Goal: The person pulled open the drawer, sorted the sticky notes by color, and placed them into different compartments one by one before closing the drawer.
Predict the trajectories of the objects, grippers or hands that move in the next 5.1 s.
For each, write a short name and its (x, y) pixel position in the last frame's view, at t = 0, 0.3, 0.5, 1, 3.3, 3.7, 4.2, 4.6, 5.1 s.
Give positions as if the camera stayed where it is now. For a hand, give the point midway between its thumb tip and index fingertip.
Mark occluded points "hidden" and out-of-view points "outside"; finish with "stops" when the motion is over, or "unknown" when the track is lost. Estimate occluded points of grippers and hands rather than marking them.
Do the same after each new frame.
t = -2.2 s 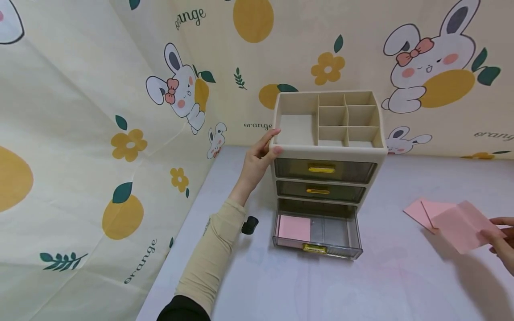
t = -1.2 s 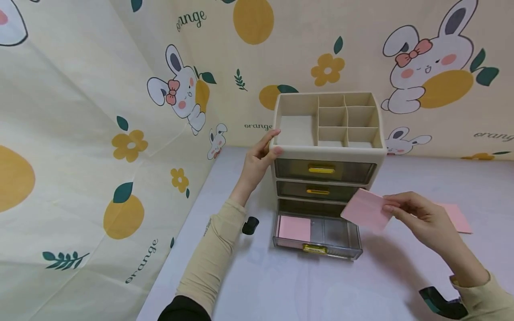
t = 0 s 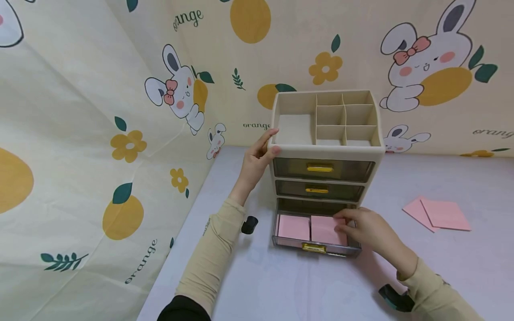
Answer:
pink sticky note: (446, 215) (446, 215) (446, 215) (446, 215) (446, 213) (450, 209) (455, 203) (435, 200) (396, 204)
right hand: (339, 223) (338, 225) (338, 225) (336, 225) (464, 218) (473, 206) (476, 201) (457, 197) (418, 200)

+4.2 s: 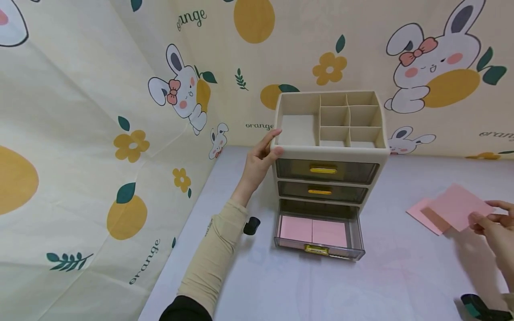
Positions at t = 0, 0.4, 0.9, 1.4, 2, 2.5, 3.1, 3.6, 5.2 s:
pink sticky note: (460, 207) (440, 204) (400, 208) (352, 215) (331, 224) (330, 232) (327, 235) stops
right hand: (483, 205) (463, 201) (423, 204) (373, 208) (348, 215) (347, 225) (347, 220) (388, 211) (458, 218)

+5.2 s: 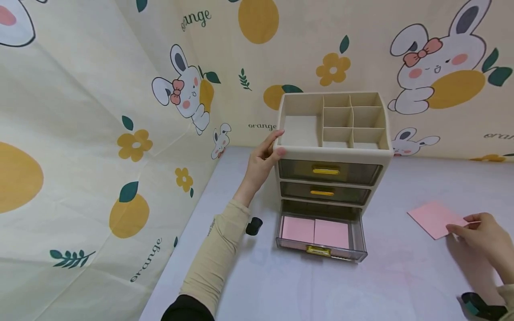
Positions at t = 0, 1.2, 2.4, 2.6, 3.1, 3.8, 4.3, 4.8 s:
pink sticky note: (437, 218) (390, 224) (307, 224) (304, 225) (300, 228) stops
right hand: (463, 221) (414, 213) (325, 219) (321, 220) (316, 221) (319, 221) (339, 241) (333, 257)

